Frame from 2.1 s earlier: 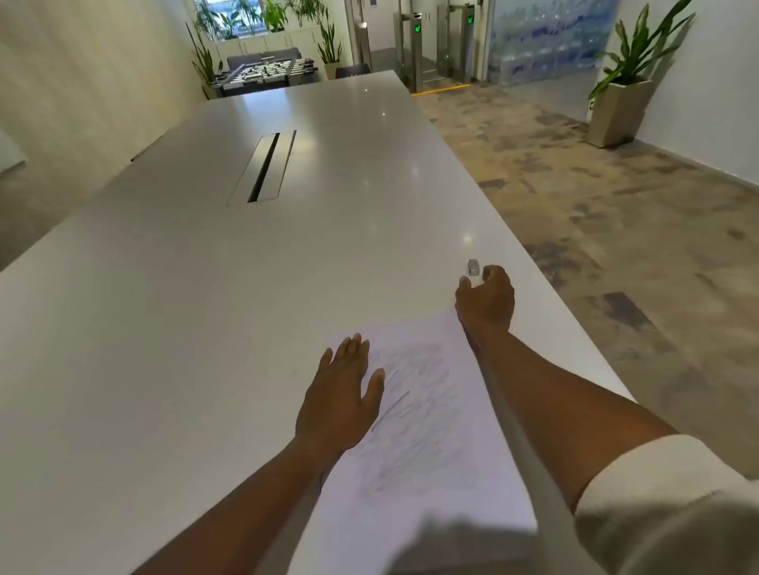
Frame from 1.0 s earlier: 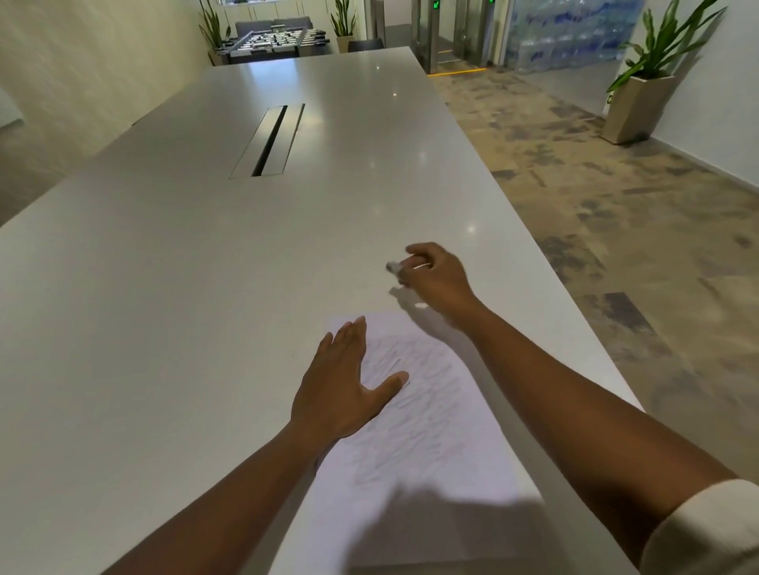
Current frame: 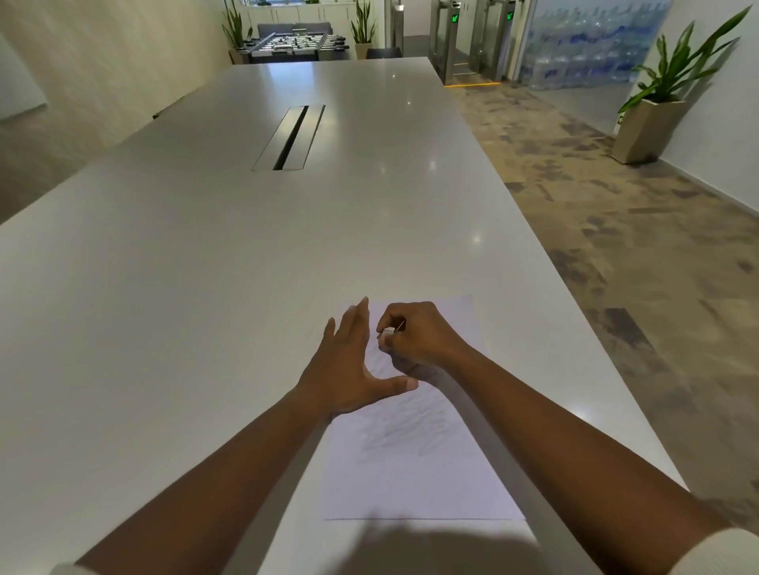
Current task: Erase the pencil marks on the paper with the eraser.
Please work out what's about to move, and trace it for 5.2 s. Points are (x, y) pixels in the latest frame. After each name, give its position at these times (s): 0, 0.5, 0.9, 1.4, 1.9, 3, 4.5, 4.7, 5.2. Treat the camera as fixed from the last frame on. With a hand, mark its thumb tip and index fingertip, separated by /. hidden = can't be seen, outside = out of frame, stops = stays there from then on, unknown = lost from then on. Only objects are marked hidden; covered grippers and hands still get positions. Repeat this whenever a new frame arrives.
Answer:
small white eraser: (387, 336) (383, 348) (376, 336) (360, 349) (362, 345) (356, 388) (365, 333) stops
left hand: (416, 378)/(369, 299) (390, 396)/(347, 319) (389, 397)/(347, 319) (388, 398)/(348, 319) (389, 399)/(348, 319) (390, 404)/(347, 318) stops
right hand: (382, 336)/(378, 332) (385, 342)/(390, 339) (373, 341)/(377, 335) (366, 348)/(365, 353) (372, 345)/(365, 349) (368, 391)/(364, 393) (368, 335)/(365, 332) stops

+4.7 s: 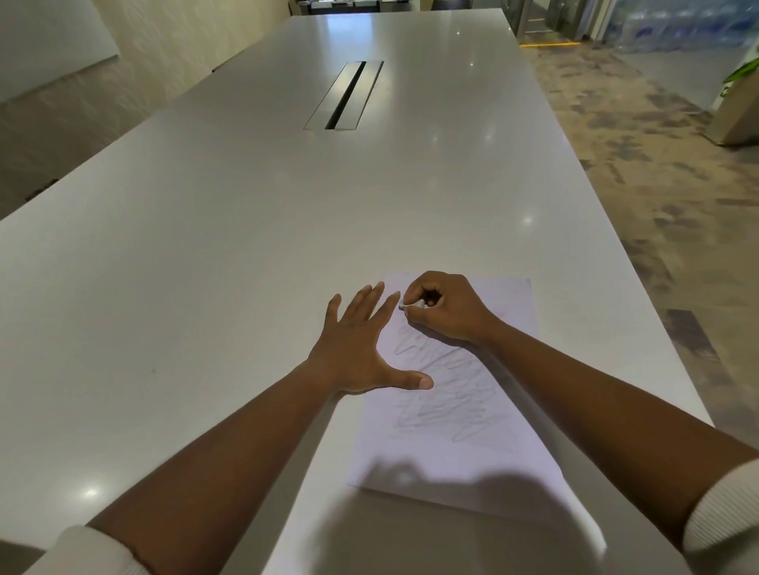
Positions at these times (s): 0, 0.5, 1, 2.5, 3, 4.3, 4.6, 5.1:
small white eraser: (406, 307) (403, 306) (398, 304) (399, 340) (413, 308) (398, 348) (408, 317) (394, 346)
left hand: (429, 380)/(395, 286) (431, 382)/(391, 284) (429, 383)/(391, 284) (429, 384)/(403, 288) (430, 383)/(401, 286) (434, 380)/(408, 282) stops
right hand: (409, 310)/(406, 306) (406, 307)/(403, 305) (402, 302)/(400, 306) (408, 342)/(410, 347) (410, 311)/(411, 303) (404, 348)/(412, 349) (413, 316)/(420, 319) (404, 349)/(409, 350)

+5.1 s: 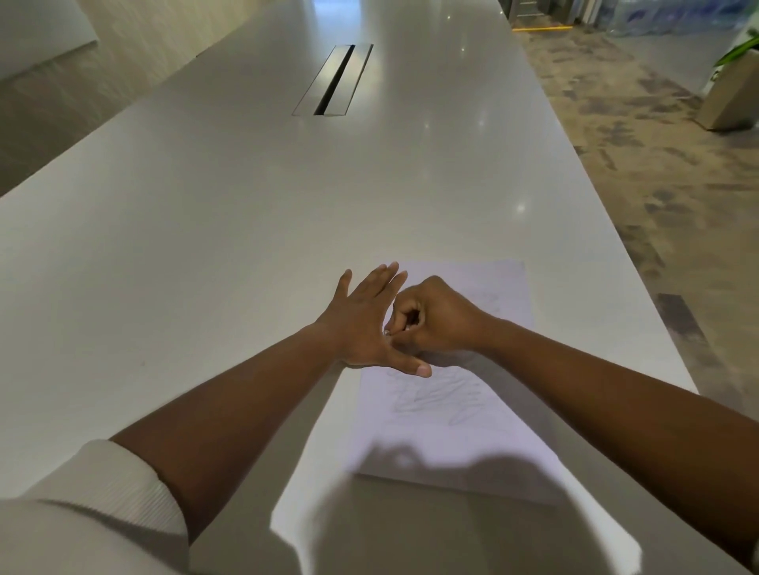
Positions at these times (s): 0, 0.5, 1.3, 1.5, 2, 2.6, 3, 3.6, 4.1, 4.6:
small white eraser: (388, 333) (395, 332) (391, 328) (391, 326) (415, 302) (406, 321) (397, 315) (423, 289) stops
left hand: (426, 370)/(404, 270) (428, 368)/(403, 269) (428, 367)/(404, 270) (424, 373)/(413, 286) (423, 378)/(405, 275) (424, 379)/(404, 274) (423, 379)/(409, 277) (423, 379)/(405, 274) (434, 354)/(407, 268) (437, 353)/(404, 257)
right hand: (398, 337)/(403, 338) (400, 328)/(409, 327) (395, 329)/(401, 326) (393, 328)/(402, 323) (418, 302)/(425, 303) (412, 323)/(419, 323) (408, 309)/(414, 313) (426, 286)/(433, 285) stops

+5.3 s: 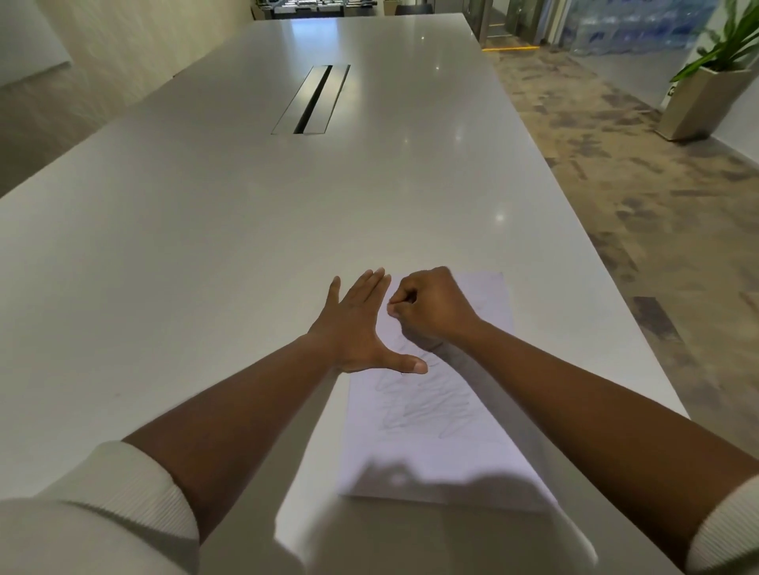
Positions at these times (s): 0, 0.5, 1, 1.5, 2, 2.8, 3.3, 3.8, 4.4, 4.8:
small white eraser: (391, 311) (401, 288) (406, 294) (407, 298) (413, 306) (405, 310) (415, 306) (417, 306) (416, 309) (400, 341)
left hand: (423, 364)/(386, 273) (424, 365)/(387, 273) (423, 366)/(400, 277) (423, 366)/(399, 277) (422, 364)/(402, 278) (422, 365)/(402, 279) (422, 365)/(403, 278) (422, 366)/(401, 279) (425, 378)/(402, 285) (425, 379)/(402, 285)
right hand: (396, 305)/(394, 309) (403, 286)/(404, 288) (405, 292)/(413, 295) (409, 298)/(415, 301) (416, 306)/(420, 310) (407, 307)/(414, 311) (417, 302)/(421, 307) (419, 305)/(424, 311) (417, 306)/(422, 314) (406, 340)/(410, 345)

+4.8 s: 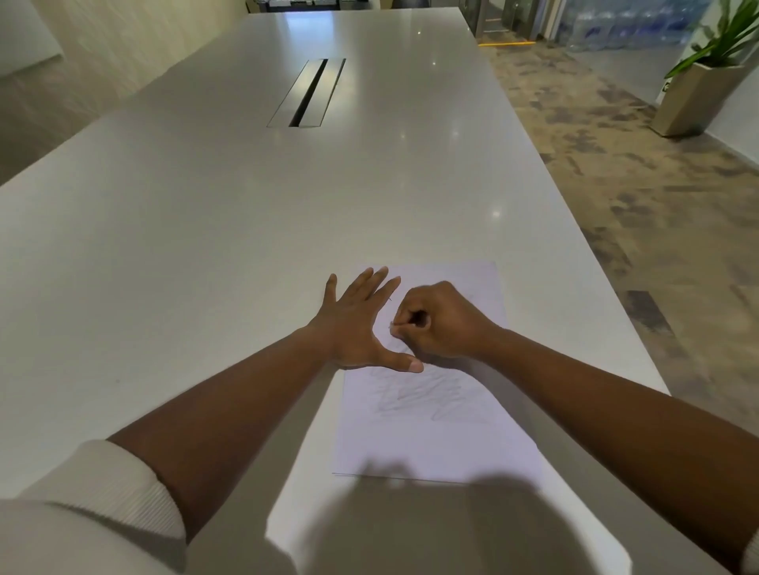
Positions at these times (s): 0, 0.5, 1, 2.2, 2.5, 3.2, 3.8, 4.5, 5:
small white eraser: (394, 328) (392, 338) (396, 323) (393, 320) (409, 306) (417, 290) (417, 313) (408, 313) (397, 316)
right hand: (400, 328)/(404, 332) (397, 334)/(403, 339) (401, 321)/(408, 326) (400, 319)/(403, 323) (415, 304)/(419, 308) (421, 284)/(425, 292) (420, 312)/(427, 317) (413, 312)/(417, 315) (403, 315)/(407, 316)

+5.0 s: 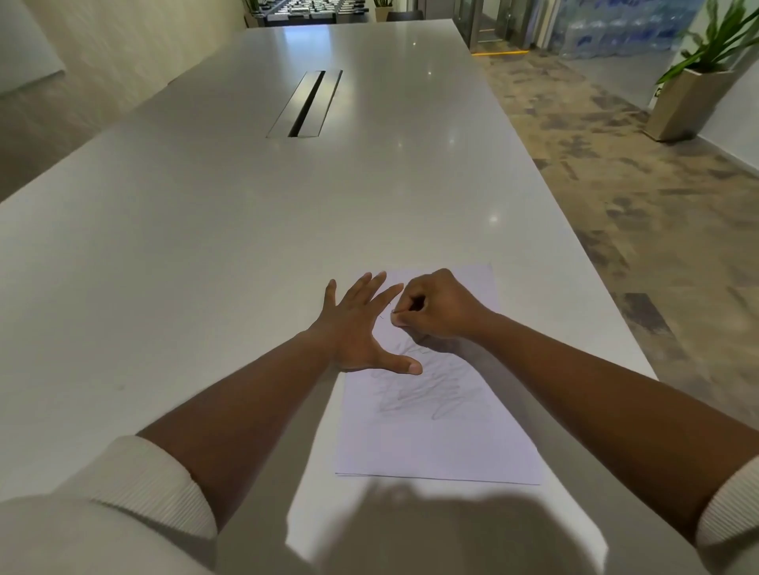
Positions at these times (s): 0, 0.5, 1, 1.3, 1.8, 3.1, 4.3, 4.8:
small white eraser: (395, 319) (396, 321) (409, 303) (393, 328) (391, 327) (383, 377) (386, 340) (387, 338)
left hand: (418, 368)/(399, 281) (419, 366)/(399, 280) (419, 366)/(391, 277) (419, 366)/(391, 277) (417, 361)/(391, 278) (409, 426)/(384, 311) stops
right hand: (400, 317)/(404, 318) (399, 321)/(404, 321) (410, 302)/(416, 304) (396, 328)/(401, 329) (398, 321)/(401, 324) (386, 375)/(393, 380) (390, 336)/(395, 341) (390, 335)/(396, 337)

